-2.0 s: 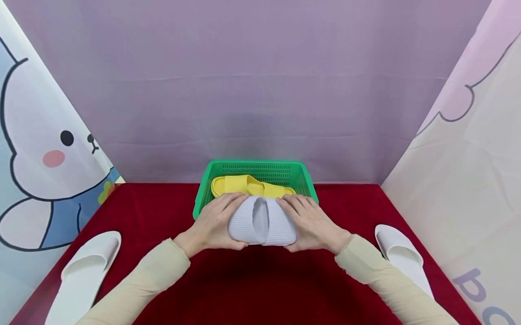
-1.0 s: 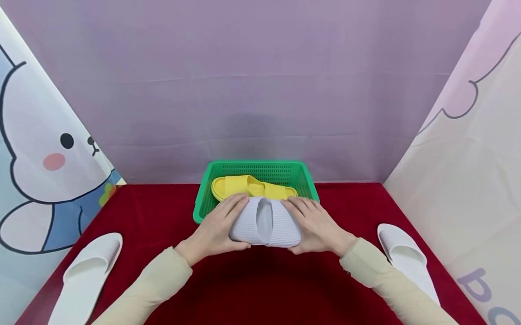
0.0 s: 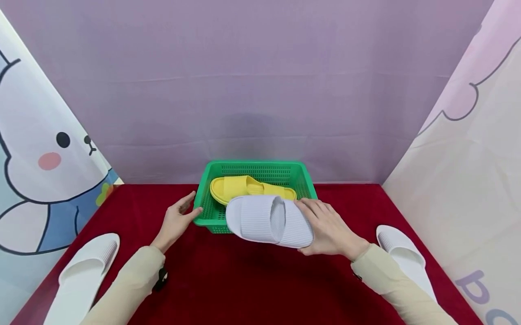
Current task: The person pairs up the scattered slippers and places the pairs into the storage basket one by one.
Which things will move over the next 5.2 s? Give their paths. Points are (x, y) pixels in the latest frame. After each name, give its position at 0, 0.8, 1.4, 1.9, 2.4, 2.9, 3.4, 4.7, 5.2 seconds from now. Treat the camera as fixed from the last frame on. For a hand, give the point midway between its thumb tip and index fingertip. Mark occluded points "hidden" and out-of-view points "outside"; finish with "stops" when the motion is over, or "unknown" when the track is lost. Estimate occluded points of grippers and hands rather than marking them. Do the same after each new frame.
nested pair of light gray slippers: (269, 221) (265, 198) (258, 193) (261, 205) stops
white slipper: (406, 260) (406, 260) (406, 260) (406, 260) (406, 260) (406, 260) (406, 260) (408, 274) (406, 272)
left hand: (196, 200) (197, 201) (197, 201) (197, 201) (197, 200) (196, 202) (163, 222) (94, 261) (91, 266)
right hand: (295, 226) (289, 206) (279, 198) (282, 195) (284, 197) (291, 199) (321, 215) (384, 244) (391, 241)

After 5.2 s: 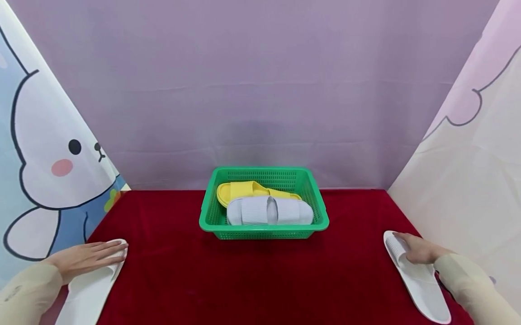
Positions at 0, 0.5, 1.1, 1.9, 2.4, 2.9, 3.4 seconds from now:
white slipper: (93, 283) (100, 284) (121, 284) (133, 269) (141, 237) (145, 214) (165, 201)
white slipper: (417, 276) (417, 276) (412, 272) (404, 260) (387, 236) (378, 216) (370, 204)
left hand: (100, 271) (102, 270) (110, 273) (117, 264) (118, 237) (120, 217) (135, 209)
right hand: (398, 246) (400, 245) (401, 239) (403, 234) (399, 222) (399, 213) (391, 203)

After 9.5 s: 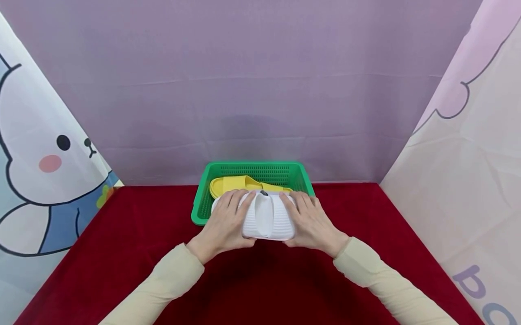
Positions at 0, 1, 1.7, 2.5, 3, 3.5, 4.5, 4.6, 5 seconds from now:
white slipper: (256, 216) (257, 217) (259, 219) (279, 207) (284, 206) (281, 198) (264, 167) (264, 168) (262, 172)
white slipper: (277, 218) (275, 219) (276, 221) (292, 215) (298, 215) (293, 207) (274, 175) stops
left hand: (254, 216) (256, 219) (258, 221) (197, 197) stops
right hand: (281, 218) (277, 220) (280, 222) (303, 216) (308, 215) (304, 206) (280, 173) stops

